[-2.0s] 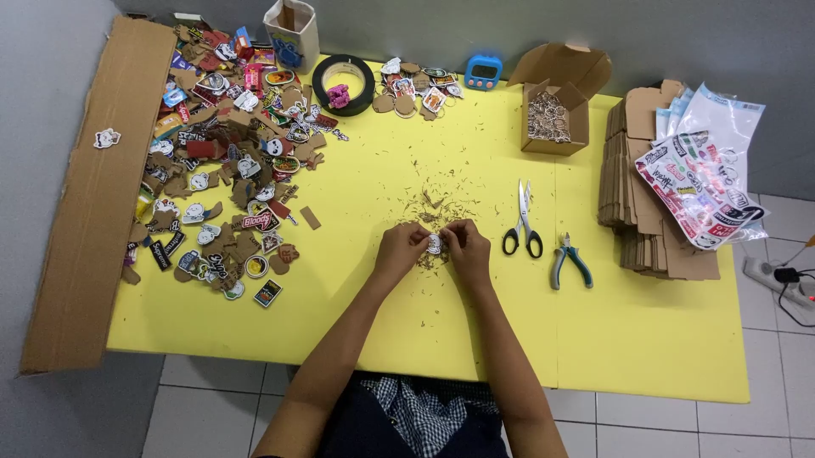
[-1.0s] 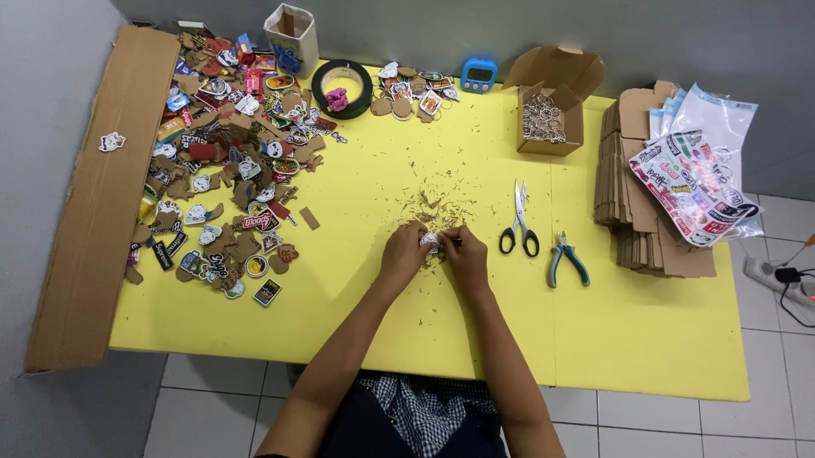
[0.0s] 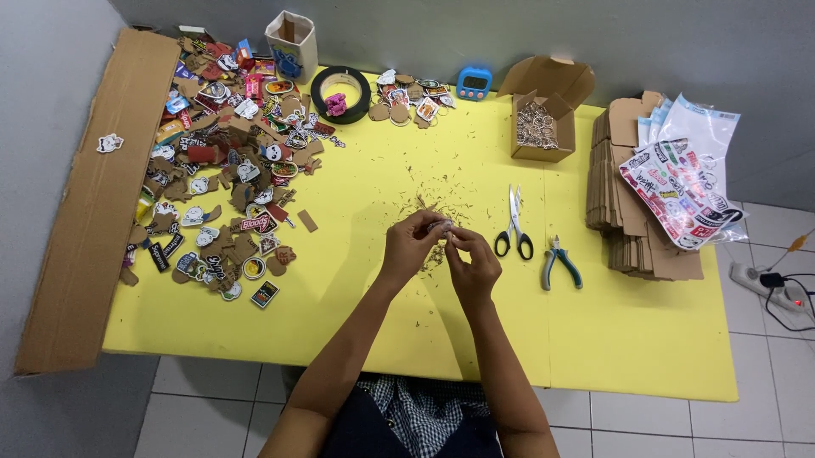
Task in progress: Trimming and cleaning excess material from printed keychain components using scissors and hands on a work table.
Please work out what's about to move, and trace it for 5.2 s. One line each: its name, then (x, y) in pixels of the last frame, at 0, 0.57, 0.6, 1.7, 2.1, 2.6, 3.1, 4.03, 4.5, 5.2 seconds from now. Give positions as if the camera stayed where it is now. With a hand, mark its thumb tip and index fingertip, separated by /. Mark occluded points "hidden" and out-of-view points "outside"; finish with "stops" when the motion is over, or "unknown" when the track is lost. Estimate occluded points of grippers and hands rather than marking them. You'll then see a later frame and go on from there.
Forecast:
white cartoon cardboard keychain charm: (439, 226) (438, 225) (438, 225) (447, 231) (450, 235) (445, 233) (443, 235) (422, 241) stops
left hand: (443, 224)/(447, 217) (443, 224)/(446, 218) (444, 224)/(447, 219) (449, 227)/(452, 223) (450, 230)/(453, 226) (447, 228)/(447, 219) (445, 228)/(448, 223) (427, 236)/(423, 233) stops
right hand: (448, 234)/(451, 245) (451, 228)/(455, 242) (452, 228)/(456, 241) (463, 221)/(467, 226) (467, 225)/(469, 227) (489, 223)/(490, 218) (474, 232)/(476, 230) (439, 242)/(445, 242) (434, 244)/(441, 244) (433, 244)/(439, 246)

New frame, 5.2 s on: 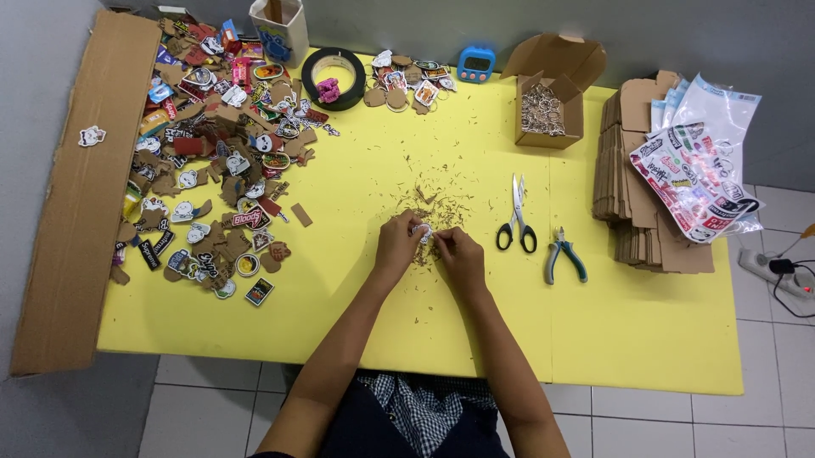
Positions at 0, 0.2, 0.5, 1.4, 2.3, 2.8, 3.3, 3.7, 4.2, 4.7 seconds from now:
white cartoon cardboard keychain charm: (423, 234) (423, 233) (426, 233) (441, 219) (430, 219) (420, 225) stops
left hand: (426, 229)/(419, 225) (427, 231)/(420, 225) (428, 229)/(428, 225) (441, 214)/(440, 214) (430, 215)/(428, 207) (426, 223)/(426, 213) (419, 216)/(415, 200) stops
right hand: (433, 237)/(440, 240) (433, 239)/(439, 240) (433, 239)/(439, 242) (452, 217)/(457, 217) (471, 224)/(472, 224) (471, 224)/(475, 216) (536, 144)/(538, 136) (529, 131)/(528, 128) (550, 112)/(553, 98) (549, 108)/(550, 96)

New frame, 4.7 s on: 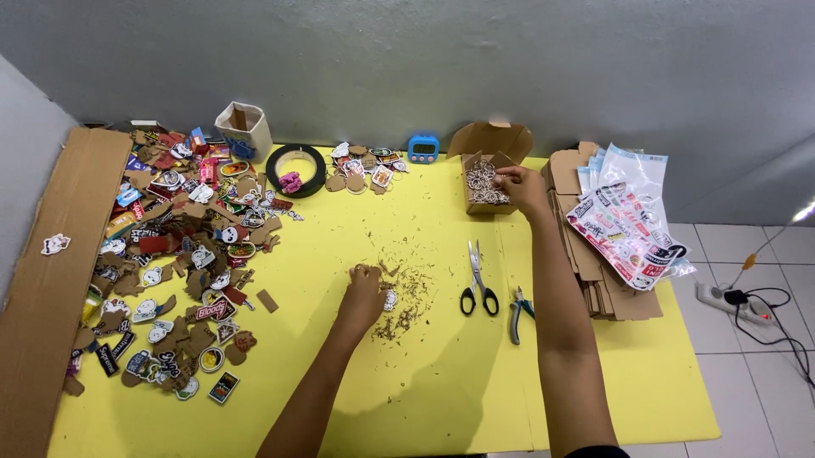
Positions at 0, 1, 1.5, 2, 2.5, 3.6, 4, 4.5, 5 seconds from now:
metal key ring with chain: hidden hidden hidden hidden hidden (486, 178) (471, 201) (426, 255) (422, 265)
left hand: (385, 293)/(378, 278) (385, 293)/(380, 278) (384, 294)/(380, 277) (382, 293)/(377, 276) (382, 292)/(377, 275) (383, 293)/(379, 277) (386, 292)/(380, 275) (423, 269)/(414, 263) (412, 271)/(412, 269)
right hand: (493, 182)/(491, 172) (498, 179)/(493, 175) (492, 180)/(493, 173) (478, 198)/(472, 194) (482, 199)/(482, 192) (486, 168)/(485, 169) (472, 189)/(472, 188) (430, 241)/(428, 239) (431, 255)/(429, 252)

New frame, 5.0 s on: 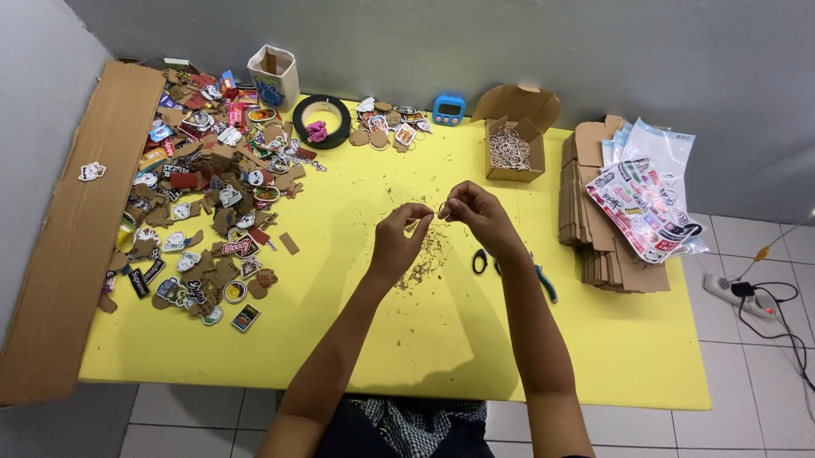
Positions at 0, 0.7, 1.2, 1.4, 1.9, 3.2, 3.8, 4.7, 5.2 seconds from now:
teal-handled pliers: (544, 280) (544, 280) (544, 280) (544, 280) (544, 280) (531, 259) (532, 259) (440, 253) (413, 240)
metal key ring with chain: (441, 211) (422, 228) (419, 232) (415, 236) (365, 231) hidden hidden (382, 235) (394, 234)
left hand: (431, 215)/(430, 214) (422, 233)/(420, 232) (417, 236)/(416, 233) (416, 239)/(412, 237) (365, 235)/(363, 234) (373, 238)/(370, 237) (374, 238)/(370, 237) (380, 243)/(378, 242) (389, 237)/(388, 233)
right hand: (450, 202)/(448, 200) (424, 232)/(425, 226) (422, 235)/(423, 232) (419, 241)/(420, 236) (514, 263)/(544, 252) (518, 257)/(542, 254) (517, 255)/(539, 254) (427, 256)/(440, 242) (418, 246)/(421, 236)

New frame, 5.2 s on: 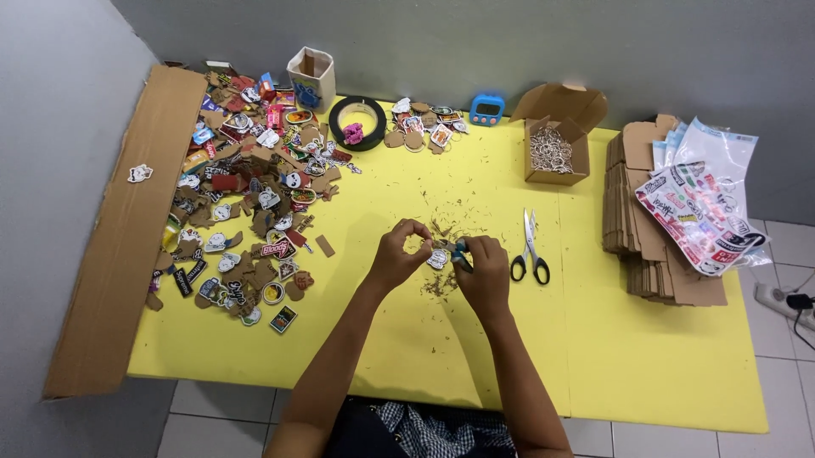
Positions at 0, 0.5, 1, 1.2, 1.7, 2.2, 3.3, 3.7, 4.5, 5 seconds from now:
white cartoon cardboard keychain charm: (438, 258) (438, 258) (438, 258) (438, 258) (438, 258) (438, 258) (435, 242) (438, 244) (442, 251) (443, 250)
metal key ring with chain: (434, 242) (440, 242) (438, 241) (439, 242) (440, 249) (453, 245) (455, 255) stops
left hand: (429, 244)/(428, 241) (434, 244)/(432, 240) (433, 240)/(434, 242) (432, 241)/(431, 247) (434, 249)/(430, 266) (445, 244)/(447, 242) (438, 243)/(436, 234) (440, 247)/(440, 236) (441, 250)/(445, 244) (441, 250)/(447, 243)
right hand: (457, 253)/(461, 244) (460, 253)/(464, 241) (456, 257)/(462, 245) (456, 259)/(461, 248) (454, 262)/(455, 253) (465, 262)/(462, 255) (451, 275)/(459, 265) (450, 275)/(456, 259) (459, 275)/(463, 273) (461, 277)/(465, 274)

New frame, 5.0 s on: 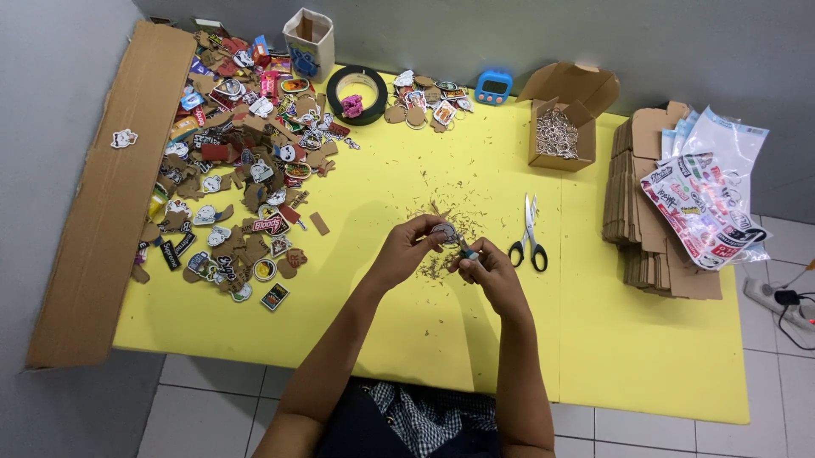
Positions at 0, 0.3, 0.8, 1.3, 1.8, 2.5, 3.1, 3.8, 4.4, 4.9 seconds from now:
metal key ring with chain: (458, 240) (457, 241) (456, 240) (454, 237) (453, 231) (456, 238) (458, 228) (458, 230) (461, 223) (462, 223)
left hand: (442, 232)/(449, 225) (442, 234)/(450, 229) (446, 237)/(449, 230) (447, 235)/(450, 228) (446, 231)/(449, 224) (448, 235)/(452, 232) (450, 228)/(452, 221) (451, 230)/(454, 228) (456, 224)/(455, 222) (457, 223)/(457, 217)
right hand: (461, 261)/(466, 258) (461, 262)/(465, 258) (460, 262)/(467, 254) (459, 259)/(466, 253) (456, 255)/(471, 250) (458, 261)/(469, 254) (455, 249)/(480, 245) (457, 256)/(480, 247) (451, 240)/(483, 243) (452, 242)/(483, 237)

